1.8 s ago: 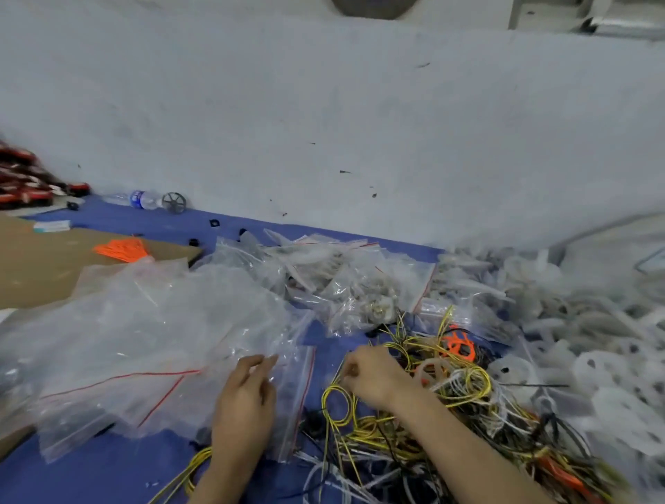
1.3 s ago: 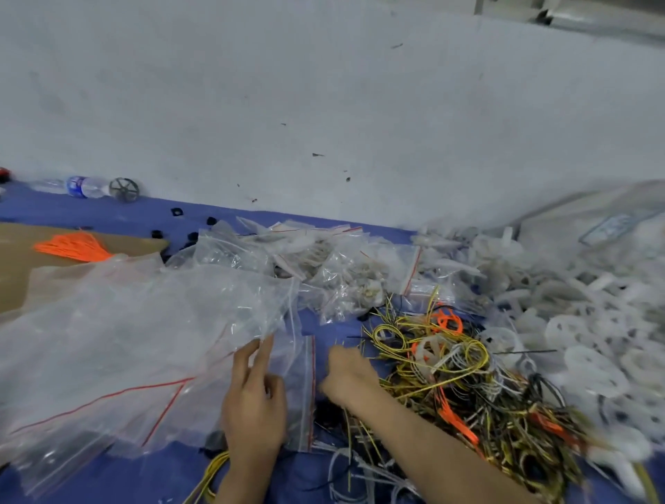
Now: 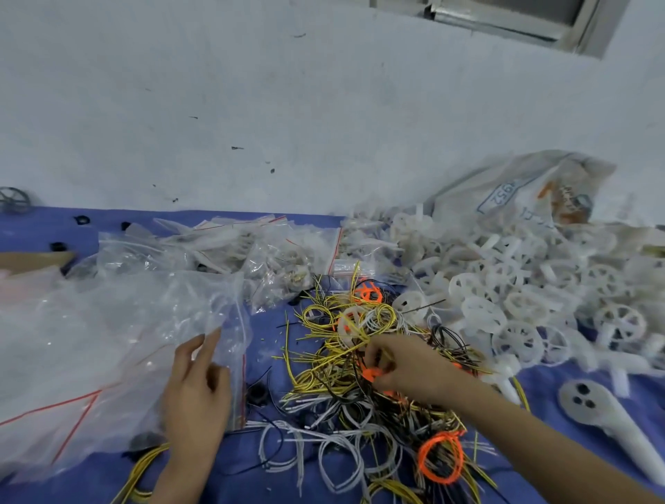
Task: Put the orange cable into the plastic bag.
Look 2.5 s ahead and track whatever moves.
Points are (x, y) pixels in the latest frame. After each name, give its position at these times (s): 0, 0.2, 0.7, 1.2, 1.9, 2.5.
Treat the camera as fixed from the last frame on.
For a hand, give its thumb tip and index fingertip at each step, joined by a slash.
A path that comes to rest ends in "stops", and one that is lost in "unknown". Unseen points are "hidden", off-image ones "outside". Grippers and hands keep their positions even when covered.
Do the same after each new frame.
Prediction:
clear zip bag: (197, 320) (220, 319) (283, 337) (276, 337) (246, 337) (252, 349)
orange and yellow cable bundle: (378, 378) (408, 302) (420, 299) (445, 282) (359, 395) (466, 243)
left hand: (215, 369)/(220, 332) (241, 367)/(251, 334) (310, 393)/(329, 361) (298, 383)/(311, 352) (273, 371)/(288, 343) (290, 378)/(300, 340)
right hand: (373, 381)/(368, 368) (399, 303)/(398, 283) (385, 297)/(366, 274) (425, 293)/(411, 278) (361, 393)/(362, 389) (448, 218)/(434, 222)

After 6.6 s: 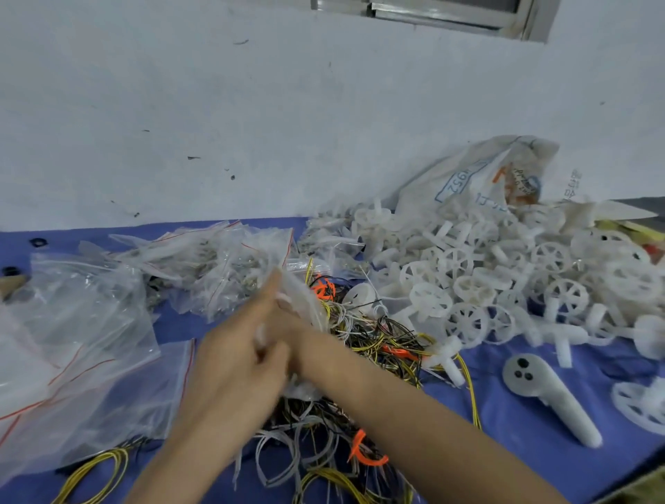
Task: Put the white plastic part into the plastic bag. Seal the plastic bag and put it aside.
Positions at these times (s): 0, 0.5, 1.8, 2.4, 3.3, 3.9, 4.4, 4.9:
clear zip bag: (295, 322) (258, 343) (312, 336) (288, 314) (235, 338) (270, 309) (278, 315) (292, 357)
orange and yellow cable bundle: hidden hidden hidden hidden (204, 403) (255, 378) (252, 383) hidden
white plastic wheel: hidden (408, 309) (310, 336) (278, 348) (223, 369) (256, 350) (256, 355) (262, 388)
white plastic wheel: hidden hidden (329, 312) (288, 319) (241, 337) (278, 317) (284, 324) (295, 357)
left hand: (270, 340)/(286, 265) (252, 351)/(238, 269) (289, 335)/(326, 280) (261, 301)/(288, 248) (198, 327)/(170, 332) (200, 257)/(195, 257) (210, 258)/(229, 216) (275, 293)/(277, 258)
right hand: (276, 309)/(250, 313) (427, 318)/(402, 305) (330, 320)/(314, 295) (312, 297)/(310, 263) (296, 294)/(300, 289) (330, 244)/(332, 238) (346, 256)/(338, 237) (277, 298)/(274, 294)

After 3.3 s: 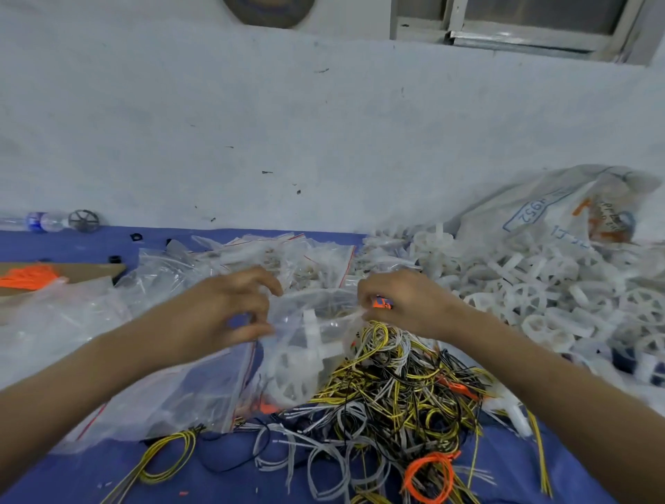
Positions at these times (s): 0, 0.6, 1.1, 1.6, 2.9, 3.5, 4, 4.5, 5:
clear zip bag: (304, 348) (339, 326) (347, 333) (361, 377) (337, 384) (347, 387) (350, 393) (349, 398) (347, 398)
orange and yellow cable bundle: (272, 405) (320, 391) (318, 395) hidden hidden hidden hidden hidden hidden
white plastic wheel: (291, 376) (323, 363) (323, 368) (331, 403) (317, 409) (322, 410) (323, 415) stops
white plastic wheel: (310, 348) (345, 335) (352, 342) (363, 377) (346, 389) (353, 389) (352, 398) stops
left hand: (276, 334)/(252, 335) (282, 269)/(278, 269) (293, 272)/(317, 236) (349, 312)/(357, 279) (338, 328)/(328, 340) (345, 325)/(332, 337) (352, 336)/(349, 348) (356, 348)/(352, 353) (348, 343)/(340, 348)
right hand: (361, 314)/(366, 309) (401, 269)/(404, 264) (415, 282)/(410, 264) (349, 317)/(347, 313) (334, 335)/(333, 335) (355, 339)/(361, 334) (356, 347)/(355, 346) (351, 352)/(354, 350) (349, 347)/(345, 345)

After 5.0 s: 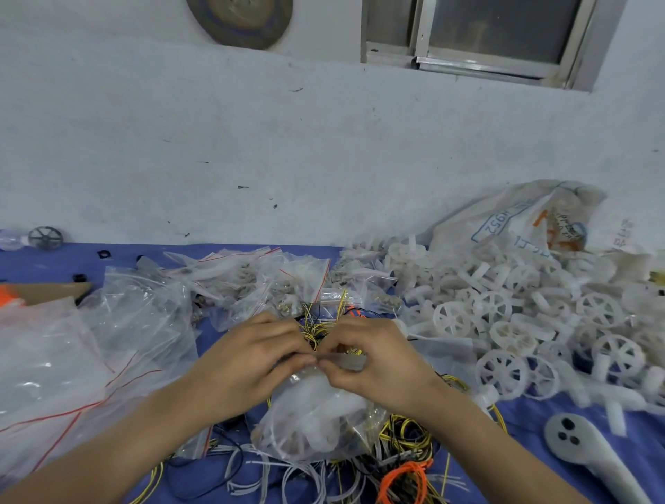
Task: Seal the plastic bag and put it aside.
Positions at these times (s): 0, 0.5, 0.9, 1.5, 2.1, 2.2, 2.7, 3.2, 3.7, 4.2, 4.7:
clear zip bag: (318, 412) (320, 410) (319, 397) (315, 412) (313, 412) (312, 412) (310, 412) (305, 411) (303, 412) (302, 411) (312, 409)
white plastic wheel: (293, 433) (292, 434) (289, 425) (287, 436) (287, 435) (286, 435) (285, 433) (279, 435) (279, 436) (276, 433) (281, 433)
white plastic wheel: (320, 416) (322, 414) (321, 403) (318, 416) (316, 416) (316, 416) (313, 413) (308, 415) (308, 414) (306, 413) (311, 412)
left hand: (318, 356)/(312, 362) (325, 351)/(318, 358) (312, 341)/(305, 348) (330, 366)/(318, 369) (324, 362)/(322, 366) (326, 366)/(324, 369) (326, 367)/(325, 369) (327, 366)/(323, 369) (331, 361)/(313, 365) (332, 365)/(299, 372) (289, 366)/(261, 369)
right hand: (320, 360)/(316, 358) (330, 357)/(328, 356) (333, 352)/(335, 352) (327, 364)/(330, 365) (332, 363)/(337, 360) (334, 364)/(338, 364) (334, 364)/(336, 361) (340, 360)/(343, 360) (339, 362)/(349, 367) (351, 359)/(359, 363) (314, 417)/(311, 394)

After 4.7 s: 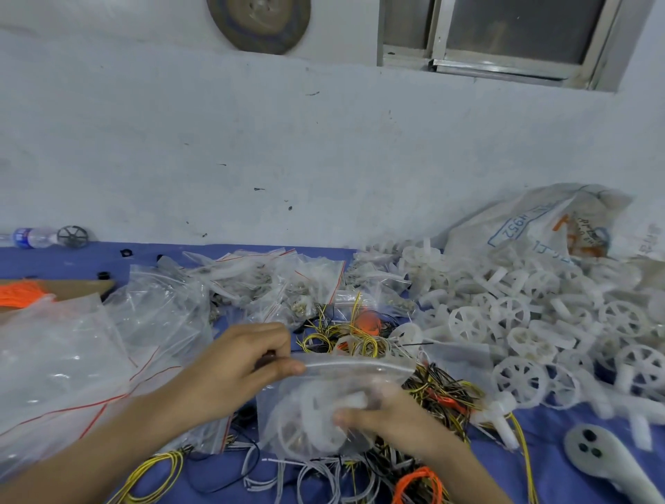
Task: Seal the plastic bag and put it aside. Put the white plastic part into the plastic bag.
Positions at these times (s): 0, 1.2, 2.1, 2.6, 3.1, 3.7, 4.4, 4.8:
clear zip bag: (324, 409) (271, 235) stops
clear zip bag with red strip: hidden (195, 390) (228, 336) (182, 334) (134, 332) (137, 333) (284, 395) (329, 387)
small clear packet of parts: hidden (272, 314) (272, 314) (272, 314) (272, 314) (250, 315) (295, 386) (327, 425)
left hand: (308, 365)/(281, 368) (227, 394)/(228, 360) (216, 386)/(208, 357) unknown
right hand: (331, 416)/(327, 394) (343, 312)/(353, 307) (303, 334)/(298, 336) (281, 304)/(283, 300) (196, 328)/(205, 326) (226, 310)/(223, 311) (265, 314)/(246, 342) (307, 351)/(284, 349)

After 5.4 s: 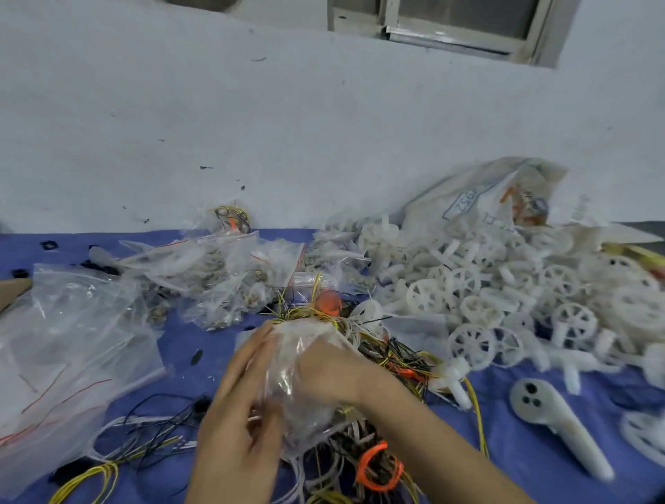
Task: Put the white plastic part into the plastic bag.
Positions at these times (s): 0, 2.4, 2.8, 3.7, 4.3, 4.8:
clear zip bag with red strip: (299, 379) (346, 311) (348, 324) (344, 350) (343, 358) (322, 367)
white plastic wheel: hidden (349, 321) (347, 339) (345, 367) (349, 379) (331, 382)
white plastic wheel: hidden (404, 367) (352, 345) (332, 348) (332, 356) (315, 361)
thin black cable: hidden hidden hidden outside (578, 488) (455, 359)
left hand: (269, 399)/(285, 336) (304, 337)/(378, 269) (318, 343)/(368, 279) (313, 363)/(335, 284) (303, 382)/(338, 298) (275, 388)/(320, 308)
right hand: (296, 362)/(302, 395) (401, 358)/(355, 333) (363, 331)/(342, 316) (449, 372)/(447, 380) (570, 488)/outside (453, 376)/(469, 377)

